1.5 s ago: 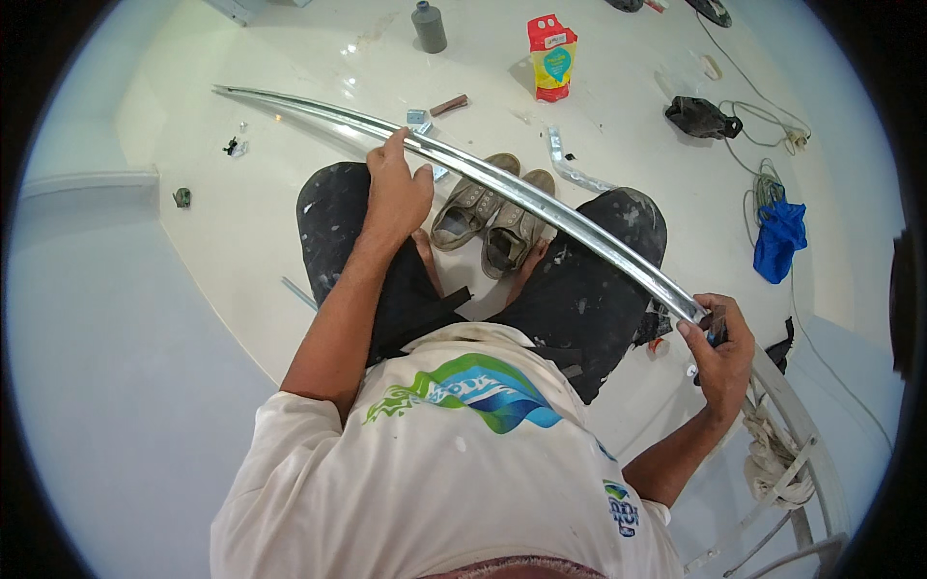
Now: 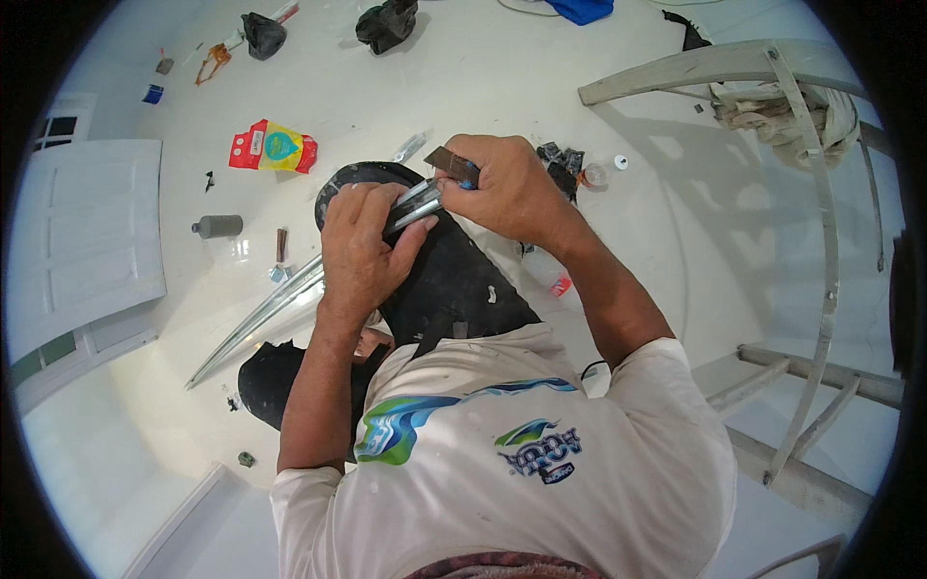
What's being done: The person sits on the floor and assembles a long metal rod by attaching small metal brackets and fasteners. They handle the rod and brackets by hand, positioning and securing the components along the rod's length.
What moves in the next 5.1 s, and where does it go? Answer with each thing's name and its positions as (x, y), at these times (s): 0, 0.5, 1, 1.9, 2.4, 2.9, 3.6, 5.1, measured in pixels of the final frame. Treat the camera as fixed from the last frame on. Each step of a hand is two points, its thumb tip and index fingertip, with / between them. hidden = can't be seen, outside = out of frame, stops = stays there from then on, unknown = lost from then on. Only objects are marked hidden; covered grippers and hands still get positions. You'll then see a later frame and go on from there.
dark utility knife: (456, 168) (526, 170) (468, 209) (460, 256) (516, 225) (528, 234) (500, 276) (500, 276)
left hand: (428, 226)/(404, 194) (406, 235)/(395, 192) (408, 241)/(398, 201) (419, 226)/(424, 204) (424, 223)/(419, 213) (423, 222)/(421, 211) (427, 222)/(419, 216) (421, 219)/(409, 201)
right hand: (444, 184)/(452, 177) (495, 184)/(483, 175) (438, 220)/(439, 209) (449, 221)/(437, 211) (480, 222)/(495, 222) (536, 242)/(544, 234) (464, 216)/(452, 204) (455, 178)/(461, 150)

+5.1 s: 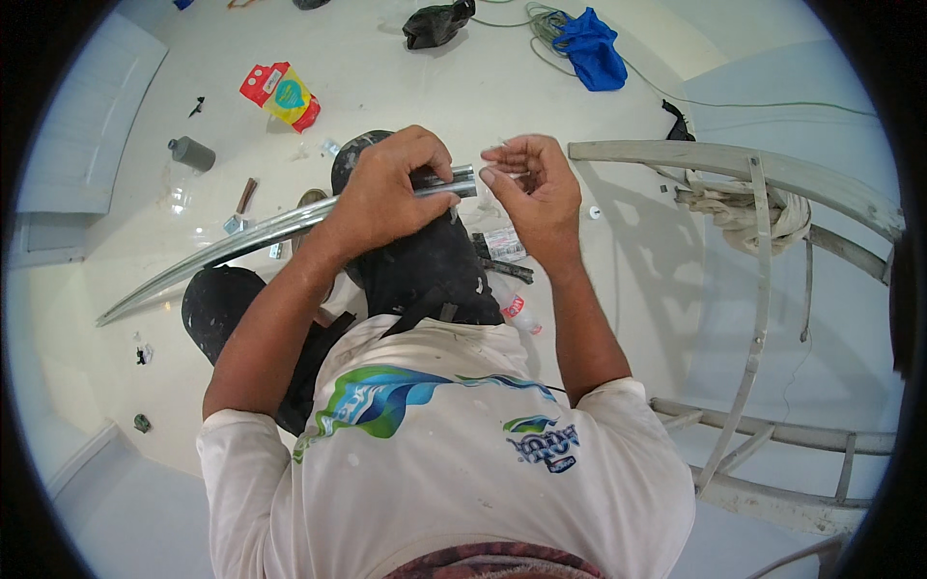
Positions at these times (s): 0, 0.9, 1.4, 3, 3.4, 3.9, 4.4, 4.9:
long metal rail: (304, 219) (295, 229) (283, 237) (286, 250) (295, 244) (297, 243) (280, 241) (280, 241)
left hand: (445, 197)/(442, 177) (442, 191)/(438, 185) (433, 176)/(424, 172) (401, 235)/(408, 216) (388, 288)/(391, 271) (399, 245)/(400, 219) (426, 257)/(438, 245) (404, 258)/(413, 256)
right hand: (487, 172)/(500, 152) (468, 182)/(468, 156) (465, 190)/(465, 160) (446, 234)/(447, 188) (441, 230)/(443, 194) (452, 226)/(460, 181) (465, 230)/(463, 225) (428, 262)/(410, 247)

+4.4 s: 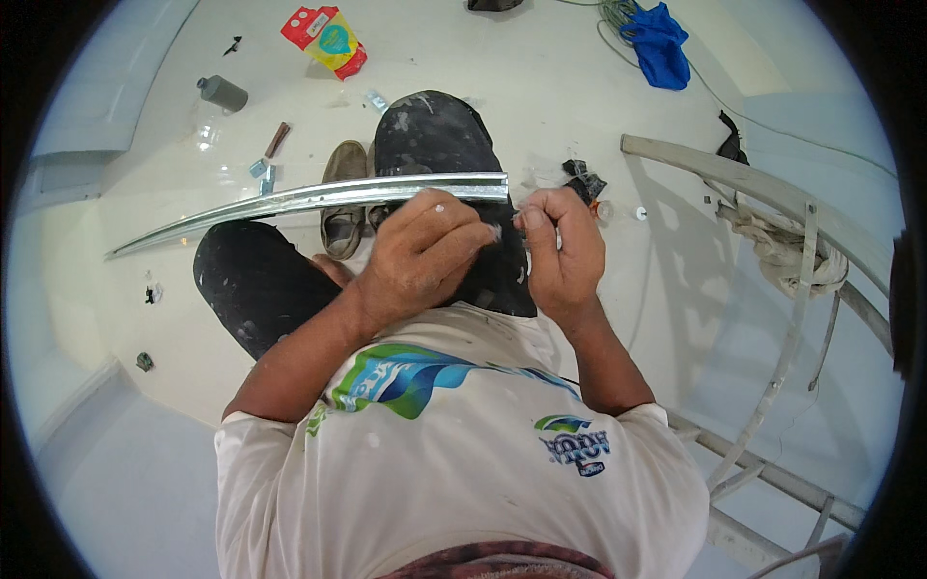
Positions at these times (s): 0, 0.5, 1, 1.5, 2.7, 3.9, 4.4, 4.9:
long metal rail: (330, 194) (330, 194) (330, 194) (330, 194) (309, 186) (496, 133) (495, 146) (458, 150)
left hand: (471, 240)/(488, 231) (449, 239)/(458, 237) (418, 244)/(417, 223) (400, 221)/(412, 211) (207, 230)/(212, 184) (411, 159)/(402, 140) (422, 171)/(418, 144) (409, 150)/(412, 138)
right hand: (519, 218)/(517, 212) (473, 247)/(458, 229) (441, 259)/(434, 245) (421, 228)/(403, 212) (568, 165)/(565, 161) (597, 158)/(620, 143) (550, 155)/(578, 152) (542, 147)/(549, 144)

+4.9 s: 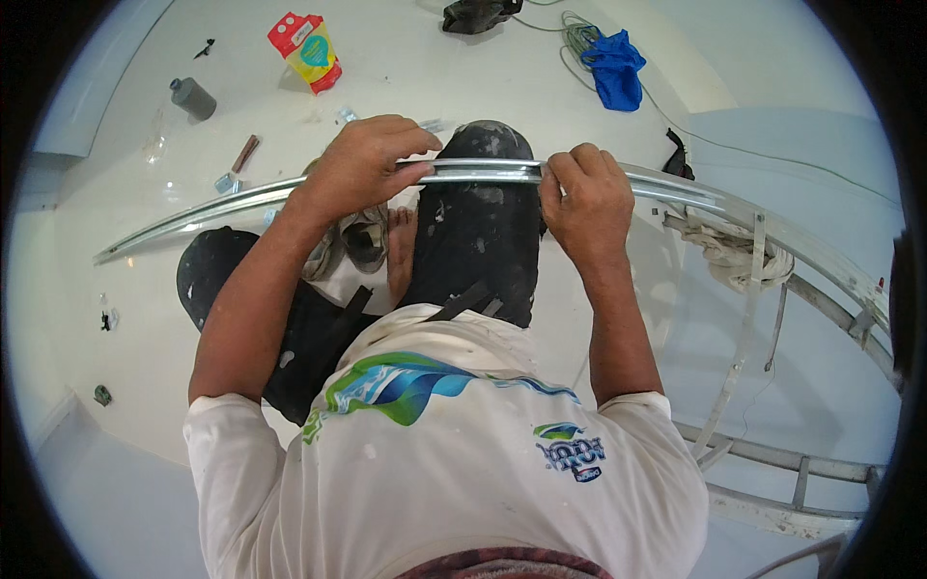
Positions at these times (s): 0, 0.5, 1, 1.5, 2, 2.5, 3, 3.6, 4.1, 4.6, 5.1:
long metal rail: (449, 171) (428, 172) (406, 171) (412, 171) (409, 174) (408, 173) (411, 174) (423, 172) (423, 177) (427, 174) (419, 175)
left hand: (423, 168)/(428, 157) (404, 166)/(419, 149) (377, 172)/(393, 152) (387, 166)/(387, 162) (396, 151)/(392, 145) (396, 150)/(391, 145) (402, 156)/(399, 151) (418, 165)/(413, 158) (417, 162)/(412, 158) (418, 160)/(410, 157) (391, 167)/(392, 161)
right hand: (548, 173)/(556, 172) (482, 179)/(475, 179) (453, 159)/(453, 155) (450, 155)/(449, 152) (452, 178)/(437, 172) (457, 170)/(449, 169) (459, 166)/(449, 159) (454, 172)/(455, 156) (464, 166)/(445, 168) (470, 163)/(459, 153) (460, 166)/(458, 161)

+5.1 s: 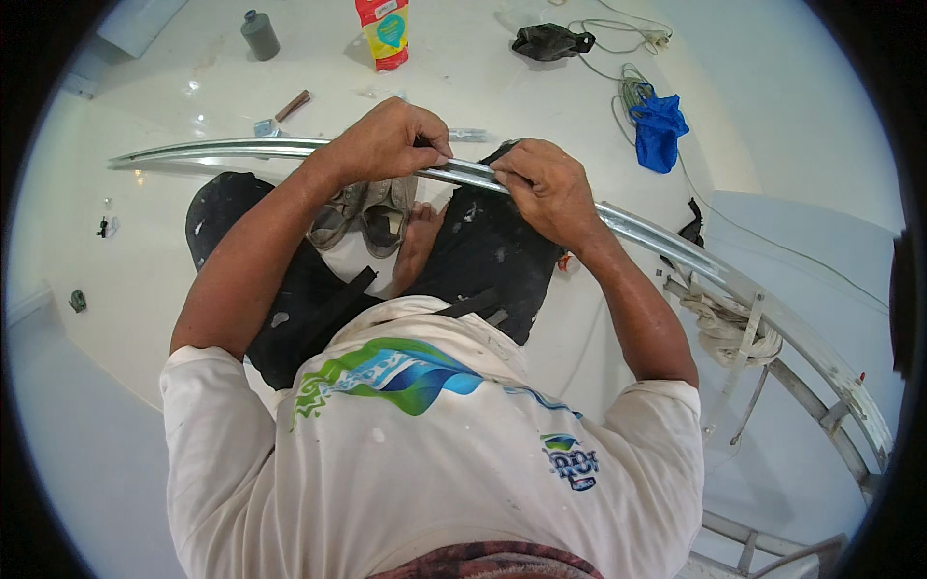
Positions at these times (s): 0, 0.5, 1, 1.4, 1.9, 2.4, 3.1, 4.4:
long metal rail: (463, 172) (449, 172) (440, 176) (444, 181) (410, 169) (436, 159) (466, 167) (461, 167)
left hand: (437, 159)/(439, 153) (416, 162)/(410, 151) (411, 195)/(408, 166) (399, 196)/(411, 165) (308, 185)/(317, 154) (419, 179)/(424, 152) (408, 175)/(415, 153) (421, 174)/(426, 145)
right hand: (502, 177)/(502, 171) (503, 184)/(501, 175) (480, 202)/(474, 181) (499, 210)/(494, 181) (506, 202)/(506, 173) (520, 187)/(505, 174) (531, 176)/(519, 164) (519, 174)/(510, 155)

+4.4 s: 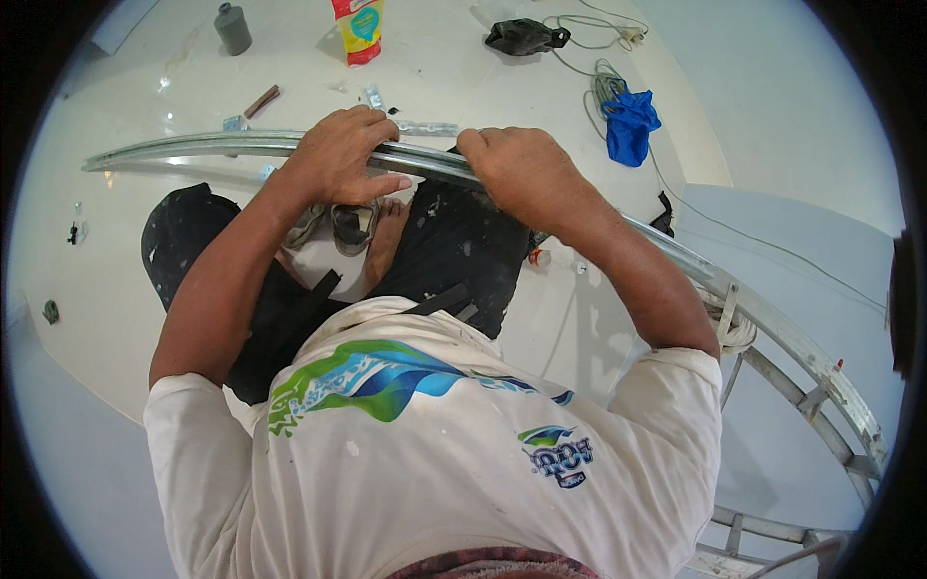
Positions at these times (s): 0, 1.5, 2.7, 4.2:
long metal rail: (427, 162) (440, 176) (429, 177) (518, 199)
clear plastic film strip: hidden (463, 162) (468, 140) (614, 187)
left hand: (387, 170)/(392, 140) (452, 161)/(447, 162) (443, 108)/(444, 129) (505, 209)/(501, 195)
right hand: (488, 168)/(479, 149) (472, 167)/(478, 168) (486, 155)/(494, 165) (628, 206)/(626, 193)

